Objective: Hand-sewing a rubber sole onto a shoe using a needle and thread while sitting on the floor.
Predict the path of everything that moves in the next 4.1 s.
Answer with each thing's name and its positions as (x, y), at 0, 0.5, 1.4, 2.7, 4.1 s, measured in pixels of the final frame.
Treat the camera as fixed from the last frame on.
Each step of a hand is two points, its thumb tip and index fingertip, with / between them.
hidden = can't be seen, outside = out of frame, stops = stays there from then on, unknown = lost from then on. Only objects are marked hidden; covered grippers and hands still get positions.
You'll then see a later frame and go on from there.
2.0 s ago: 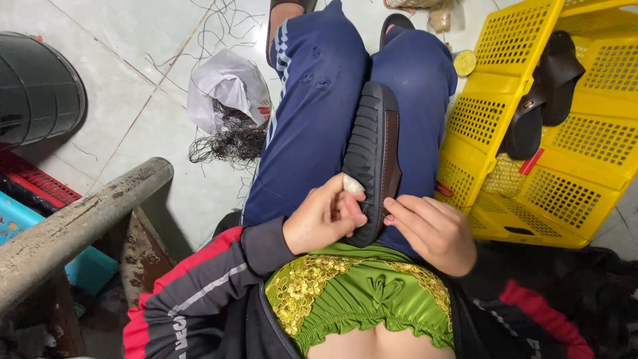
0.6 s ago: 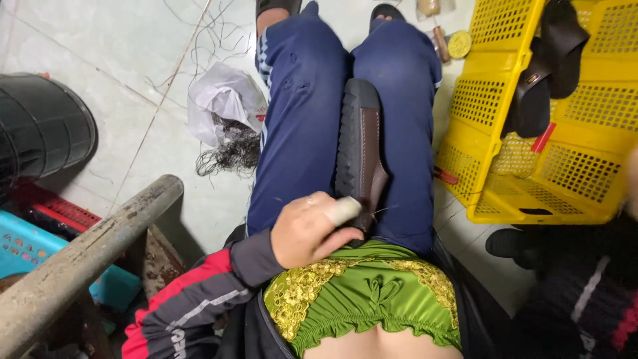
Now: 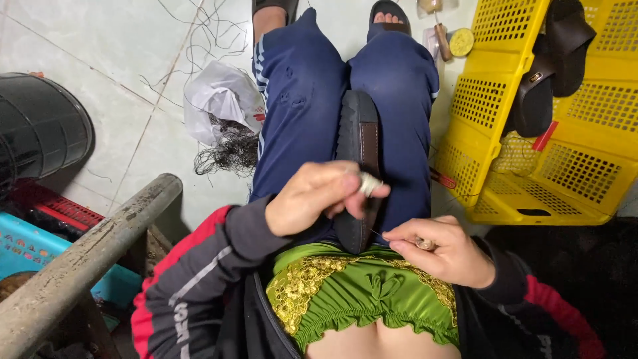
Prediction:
wooden-handled sewing awl: (417, 241) (393, 214) (379, 208) (413, 211) (385, 222)
dark sewing thread: (372, 227) (320, 185) (352, 206) (347, 202) (372, 224)
left hand: (353, 176)/(364, 211) (279, 137)/(285, 102) (369, 241)/(349, 179) (349, 211)/(347, 189) (365, 221)/(370, 210)
right hand: (394, 248)/(386, 242) (401, 224)/(382, 194) (380, 218)/(377, 202) (405, 210)/(376, 199) (417, 234)/(387, 213)

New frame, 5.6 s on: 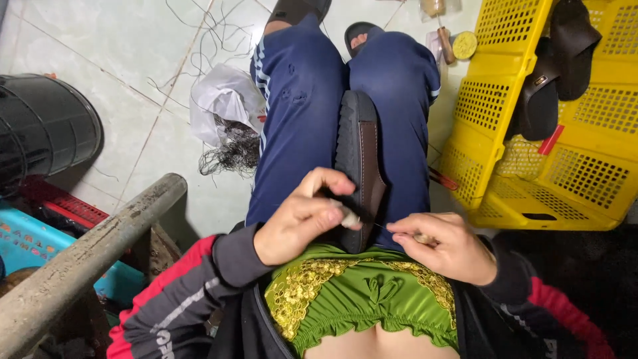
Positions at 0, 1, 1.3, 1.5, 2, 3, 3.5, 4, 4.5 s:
wooden-handled sewing awl: (418, 237) (405, 205) (376, 200) (382, 202) (390, 202) (406, 203) (408, 214) (403, 195) (400, 195)
dark sewing thread: (372, 223) (358, 212) (353, 208) (351, 206) (357, 207) (369, 209) (360, 186) (350, 192) (345, 193)
left hand: (340, 214)/(357, 226) (360, 218)/(349, 151) (363, 220)/(349, 149) (358, 237)/(340, 231) (378, 219)/(367, 178) (352, 219)/(335, 226) (340, 94)/(374, 121) (354, 201)/(344, 133) (361, 219)/(349, 142)
right hand: (399, 238)/(390, 232) (405, 208)/(373, 193) (379, 205)/(371, 192) (382, 211)/(380, 195) (420, 213)/(384, 194) (393, 218)/(387, 169) (387, 213)/(377, 210) (406, 199)/(376, 185) (403, 200)/(373, 186)

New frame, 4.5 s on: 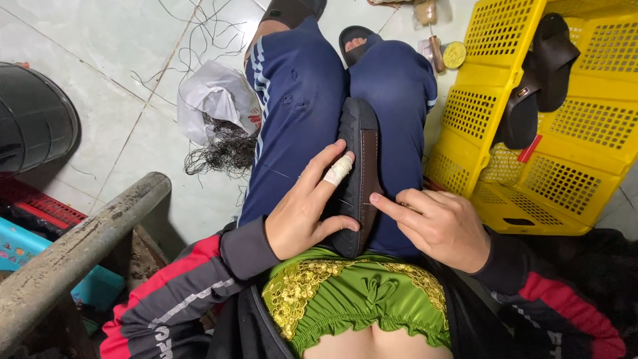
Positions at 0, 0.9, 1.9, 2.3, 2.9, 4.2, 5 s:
brown sandal with black rubber sole: (357, 177) (357, 172) (356, 166) (344, 161) (354, 163) stops
wooden-handled sewing awl: (399, 204) (382, 205) (426, 211) (359, 192) (401, 187) (398, 197) (362, 196)
dark sewing thread: (347, 202) hidden hidden (350, 196) (377, 193) hidden hidden
left hand: (361, 228)/(353, 153) (351, 216)/(329, 199) (365, 214)/(380, 197) (338, 203)/(338, 204) (353, 221)/(352, 215) (334, 166)/(335, 115) (356, 222)/(349, 145)
right hand: (401, 210)/(373, 195) (379, 215)/(382, 200) (431, 231)/(399, 212) (370, 198)/(357, 185) (412, 193)/(409, 194) (390, 205)/(369, 187) (371, 202)/(359, 184)

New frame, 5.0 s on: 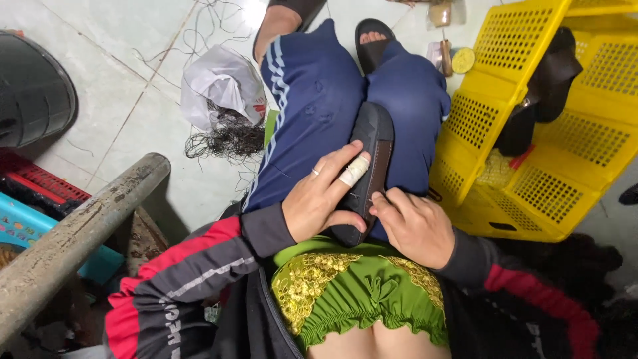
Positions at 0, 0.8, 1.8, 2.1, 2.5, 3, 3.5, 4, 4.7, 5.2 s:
brown sandal with black rubber sole: (365, 174) (352, 175) (363, 172) (365, 173) (370, 171) (371, 171) (369, 172) (367, 176) stops
wooden-handled sewing awl: (373, 202) hidden hidden hidden hidden (390, 214) (414, 207) (410, 214) (406, 202) (381, 204)
dark sewing thread: hidden hidden hidden hidden (385, 215) (383, 215) (380, 206) (396, 190) hidden hidden
left hand: (367, 230)/(367, 155) (356, 223)/(340, 197) (354, 202)/(353, 197) (369, 216)/(383, 205) (369, 231)/(365, 227) (377, 224)/(373, 222) (361, 214)/(339, 216) (356, 77)/(386, 111) (360, 219)/(364, 145) (367, 222)/(359, 154)
right hand: (381, 208)/(371, 191) (383, 212)/(363, 194) (405, 205)/(376, 195) (421, 238)/(395, 218) (422, 219)/(415, 218) (405, 212)/(398, 216) (396, 215)/(399, 170) (398, 214)/(389, 211) (403, 208)/(381, 189) (384, 212)/(381, 192)

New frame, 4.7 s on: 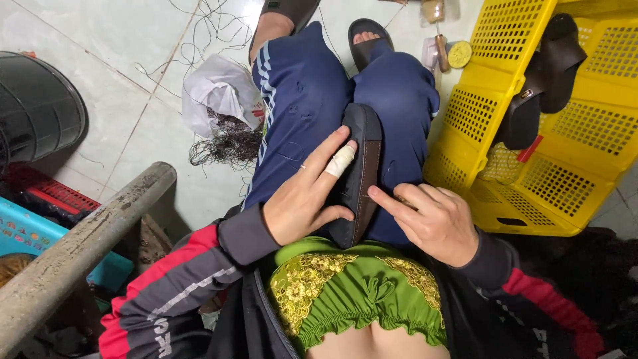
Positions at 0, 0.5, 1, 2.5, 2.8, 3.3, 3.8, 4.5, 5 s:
wooden-handled sewing awl: (399, 200) (376, 203) (371, 205) (425, 223) (402, 211) (401, 193) (400, 198) (370, 201) (397, 201)
dark sewing thread: hidden hidden hidden (381, 198) hidden hidden hidden hidden (262, 199)
left hand: (353, 219)/(353, 144) (360, 222)/(349, 153) (347, 214)/(343, 190) (372, 148)/(382, 185) (321, 70)/(345, 110) (351, 209)/(357, 136) (350, 214)/(358, 140) (342, 194)/(345, 184) (344, 190)/(338, 170)
right hand: (396, 207)/(374, 188) (379, 211)/(376, 191) (374, 213)/(366, 191) (400, 225)/(394, 215) (386, 216)/(381, 192) (399, 200)/(374, 181) (398, 201)/(372, 183) (369, 207)/(369, 183) (391, 201)/(363, 187)

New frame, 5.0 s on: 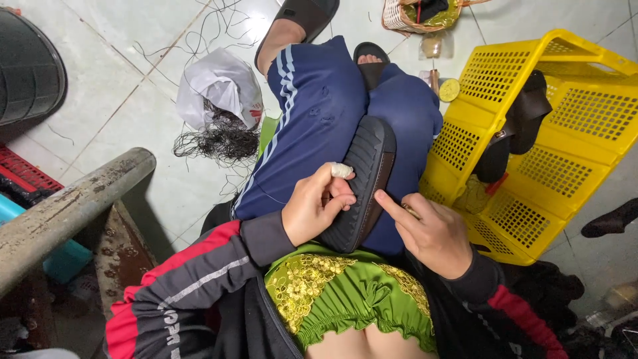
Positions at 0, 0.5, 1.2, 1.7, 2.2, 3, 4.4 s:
brown sandal with black rubber sole: (362, 183) (360, 184) (379, 181) (381, 181) (392, 184) (377, 180) (378, 177)
wooden-handled sewing awl: (409, 210) (411, 211) (414, 213) (515, 171) (425, 229) (415, 198) (430, 203)
dark sewing thread: (274, 194) (273, 196) (395, 215) (392, 198) (394, 207) hidden hidden
left hand: (356, 195)/(352, 176) (352, 201)/(353, 174) (385, 214)/(388, 210) (380, 217)/(378, 184) (391, 165)/(404, 187) (370, 209)/(387, 147) (385, 202)/(409, 182)
right hand: (402, 210)/(378, 194) (384, 201)/(367, 181) (414, 224)/(403, 210) (515, 182)/(518, 169) (405, 229)/(403, 221) (410, 206)/(394, 186) (439, 212)/(414, 196)

